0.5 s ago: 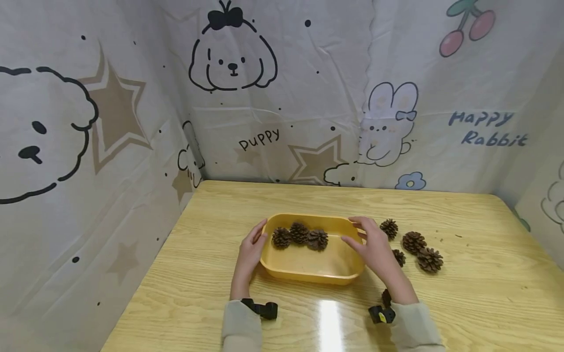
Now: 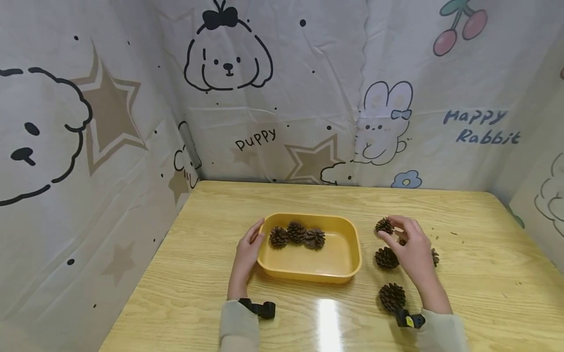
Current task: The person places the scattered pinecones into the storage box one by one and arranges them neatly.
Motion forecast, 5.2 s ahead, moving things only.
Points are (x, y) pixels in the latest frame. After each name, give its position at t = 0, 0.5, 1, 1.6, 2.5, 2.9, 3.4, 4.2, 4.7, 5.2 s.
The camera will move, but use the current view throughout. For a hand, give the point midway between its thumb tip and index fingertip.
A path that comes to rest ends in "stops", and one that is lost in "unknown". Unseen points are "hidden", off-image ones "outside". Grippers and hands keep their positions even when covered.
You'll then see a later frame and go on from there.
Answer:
brown pinecone: (434, 257) (434, 257) (434, 257) (427, 257) (428, 255) (421, 247) (407, 240) (365, 232) (346, 233) (336, 235)
right hand: (380, 224) (409, 230) (420, 240) (419, 247) (421, 245) (414, 241) (400, 233) (360, 227) (341, 229) (331, 231)

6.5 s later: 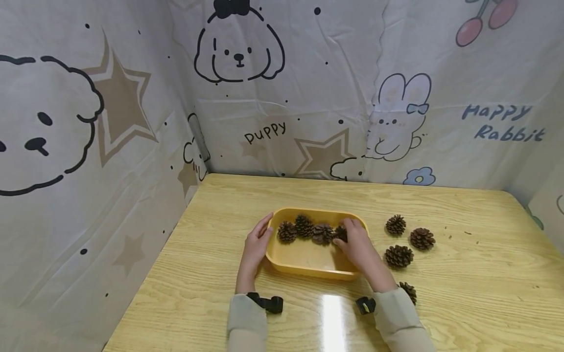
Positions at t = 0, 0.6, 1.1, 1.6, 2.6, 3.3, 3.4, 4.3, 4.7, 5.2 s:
brown pinecone: (422, 239) (422, 239) (422, 239) (422, 239) (424, 240) (425, 239) (425, 238) (411, 230) (393, 231) (370, 232)
right hand: (335, 230) (351, 222) (381, 218) (408, 222) (417, 234) (420, 234) (420, 233) (407, 226) (391, 227) (369, 228)

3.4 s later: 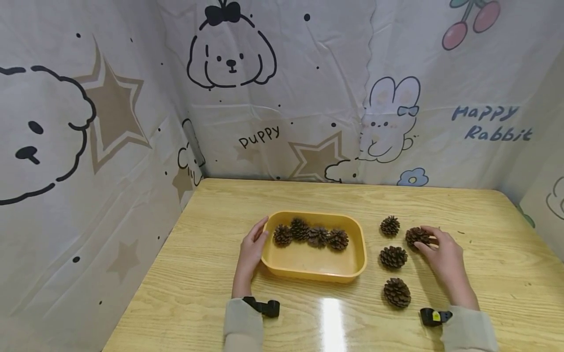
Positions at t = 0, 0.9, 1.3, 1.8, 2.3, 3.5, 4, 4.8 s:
brown pinecone: (418, 239) (403, 231) (385, 232) (363, 234) (340, 234) (289, 250) (283, 255) (278, 256)
right hand: (413, 233) (400, 227) (385, 228) (363, 230) (339, 230) (288, 244) (281, 249) (285, 249)

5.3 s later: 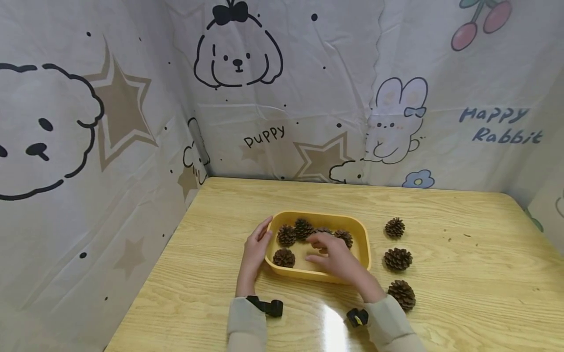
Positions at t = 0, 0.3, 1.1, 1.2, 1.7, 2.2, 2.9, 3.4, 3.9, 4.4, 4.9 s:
brown pinecone: (397, 259) (397, 259) (397, 259) (397, 259) (397, 259) (397, 259) (401, 254) (396, 248) (380, 245) (350, 244) (328, 247)
right hand: (305, 247) (321, 245) (381, 234) (387, 234) (402, 241) (398, 252) (400, 249) (399, 243) (383, 240) (354, 239) (330, 242)

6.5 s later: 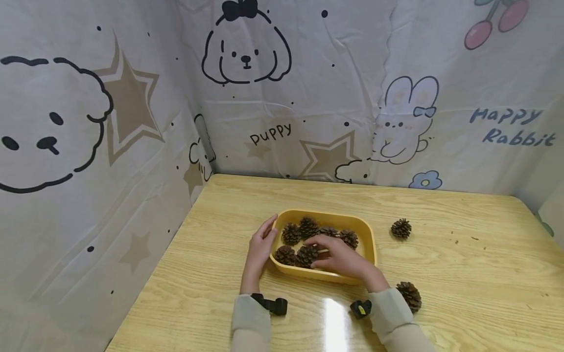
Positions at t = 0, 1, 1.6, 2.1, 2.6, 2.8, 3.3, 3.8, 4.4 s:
brown pinecone: (409, 296) (409, 296) (409, 296) (409, 296) (409, 296) (409, 296) (410, 294) (412, 286) (406, 267)
right hand: (305, 253) (319, 248) (349, 246) (386, 249) (401, 262) (403, 270) (401, 283) (405, 276) (401, 259)

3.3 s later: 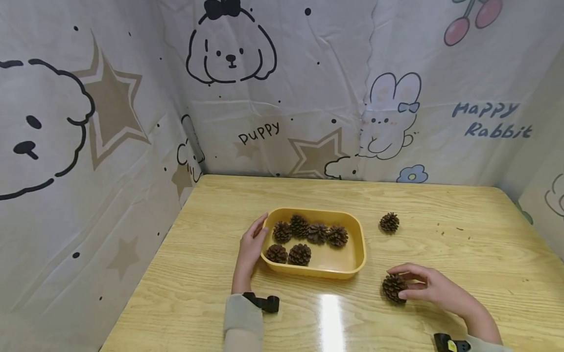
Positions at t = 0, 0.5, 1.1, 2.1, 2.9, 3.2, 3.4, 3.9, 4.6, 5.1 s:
brown pinecone: (394, 287) (397, 279) (390, 261) (346, 247) (326, 251) (321, 253) stops
right hand: (390, 276) (393, 269) (389, 253) (345, 243) (321, 250) (316, 251) (313, 251) (312, 250) (314, 247) (328, 244)

